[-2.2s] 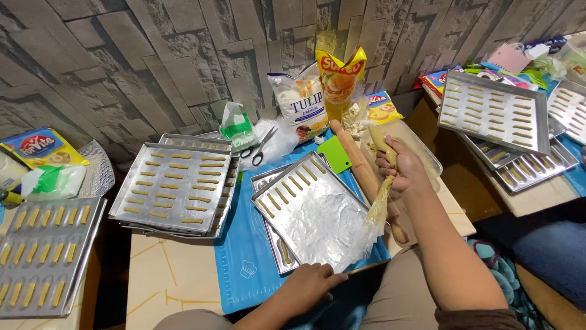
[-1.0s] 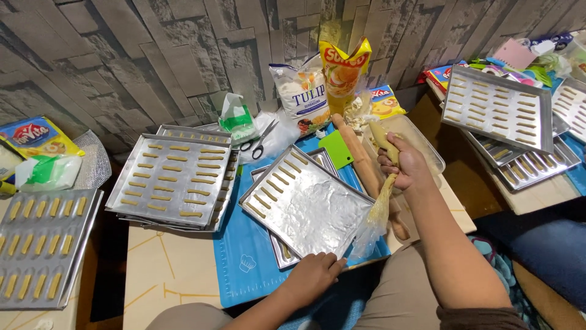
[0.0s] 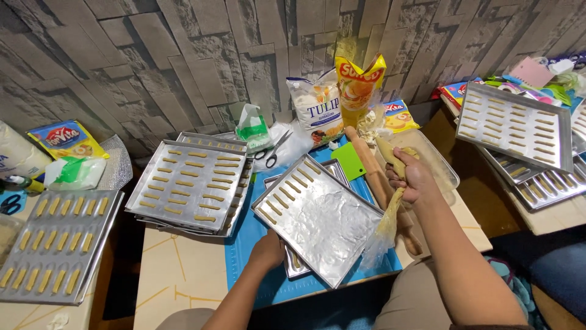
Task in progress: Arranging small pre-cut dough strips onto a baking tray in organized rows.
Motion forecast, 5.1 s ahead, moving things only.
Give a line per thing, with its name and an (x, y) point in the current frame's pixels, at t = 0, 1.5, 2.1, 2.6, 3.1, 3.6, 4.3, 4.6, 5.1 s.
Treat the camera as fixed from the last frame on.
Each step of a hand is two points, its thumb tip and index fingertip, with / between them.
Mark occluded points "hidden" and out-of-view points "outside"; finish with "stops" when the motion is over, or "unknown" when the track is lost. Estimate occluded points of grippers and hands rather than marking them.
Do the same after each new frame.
plastic piping bag of dough: (397, 174) (369, 190) (368, 193) (364, 195) (320, 236) (301, 232) stops
partly filled metal baking tray: (317, 219) (314, 210) (312, 208) stops
left hand: (285, 239)/(278, 237) (290, 238)/(284, 230) (291, 230)/(287, 224) (292, 236)/(288, 227) (337, 259)/(337, 256) (317, 262)/(313, 257) (313, 265)/(303, 257) stops
right hand: (392, 149)/(393, 157) (355, 162)/(357, 165) (351, 165)/(355, 167) (345, 169)/(350, 171) (293, 213)/(300, 215) (289, 221)/(296, 217) (288, 223)/(297, 222) stops

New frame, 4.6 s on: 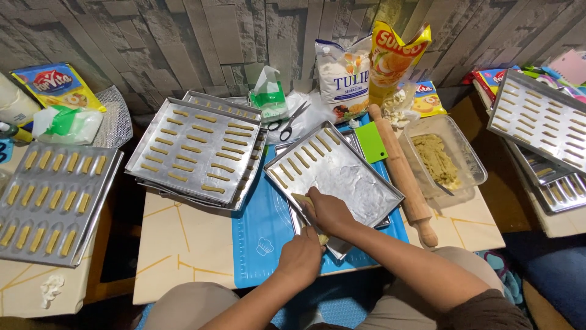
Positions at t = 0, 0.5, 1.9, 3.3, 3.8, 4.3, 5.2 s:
plastic piping bag of dough: (311, 215) (312, 216) (319, 224) (324, 228) (321, 210) stops
right hand: (303, 203)/(311, 201) (303, 205)/(312, 202) (313, 213)/(321, 210) (320, 218)/(328, 215) (314, 195)/(319, 193) stops

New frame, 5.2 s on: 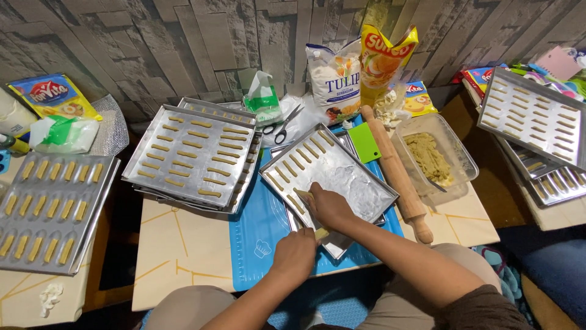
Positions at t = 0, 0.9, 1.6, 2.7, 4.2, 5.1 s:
plastic piping bag of dough: (314, 211) (317, 215) (320, 218) (324, 223) (321, 205) (321, 206)
left hand: (316, 243)/(310, 236) (317, 245)/(312, 241) (309, 253)/(313, 243) (315, 252)/(316, 248) (320, 236)/(316, 233) (322, 236)/(317, 234)
right hand: (306, 198)/(314, 197) (310, 203)/(318, 202) (314, 207)/(321, 205) (318, 213)/(327, 210) (313, 188)/(319, 189) (315, 193)/(322, 193)

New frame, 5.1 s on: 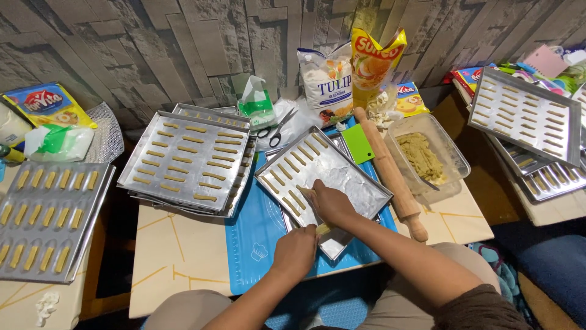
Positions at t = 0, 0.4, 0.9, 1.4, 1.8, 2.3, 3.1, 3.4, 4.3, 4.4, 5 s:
plastic piping bag of dough: (317, 208) (318, 210) (321, 212) (322, 214) (324, 216) (326, 218) (337, 204) (327, 197) (322, 198) stops
left hand: (318, 238)/(313, 236) (319, 238)/(315, 236) (320, 239)/(316, 238) (322, 240)/(318, 240) (323, 241)/(318, 240) (324, 242)/(320, 242) (330, 237)/(328, 230) (322, 228)/(321, 221) stops
right hand: (310, 195)/(317, 194) (312, 197)/(320, 197) (314, 200)/(322, 199) (316, 201)/(324, 202) (319, 203)/(326, 203) (321, 205)/(328, 204) (324, 192)/(335, 188) (318, 184)/(325, 181) (313, 185)/(321, 184) (313, 185)/(322, 185) (317, 189)/(325, 189)

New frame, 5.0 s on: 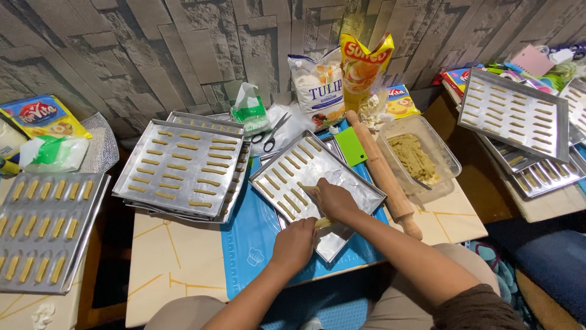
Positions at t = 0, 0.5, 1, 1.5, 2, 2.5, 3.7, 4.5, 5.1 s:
plastic piping bag of dough: (320, 204) (321, 206) (323, 207) (326, 209) (328, 211) (329, 212) (323, 196) (323, 197) (327, 200)
right hand: (312, 192)/(320, 192) (315, 194)/(323, 195) (317, 194)/(325, 195) (320, 197)/(328, 198) (322, 200)/(331, 200) (323, 201)/(332, 202) (314, 181)/(321, 180) (314, 182)/(322, 183) (320, 186)/(326, 186)

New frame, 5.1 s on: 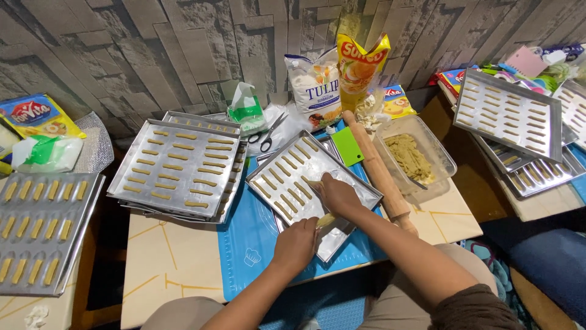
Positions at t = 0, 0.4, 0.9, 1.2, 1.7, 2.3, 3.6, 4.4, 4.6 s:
plastic piping bag of dough: (324, 200) (326, 201) (328, 203) (329, 204) (332, 206) (334, 207) (328, 188) stops
right hand: (317, 186)/(324, 186) (317, 187)/(326, 188) (320, 189)/(328, 190) (322, 190)/(330, 192) (326, 192)/(333, 194) (327, 194)/(335, 195) (320, 173)/(325, 174) stops

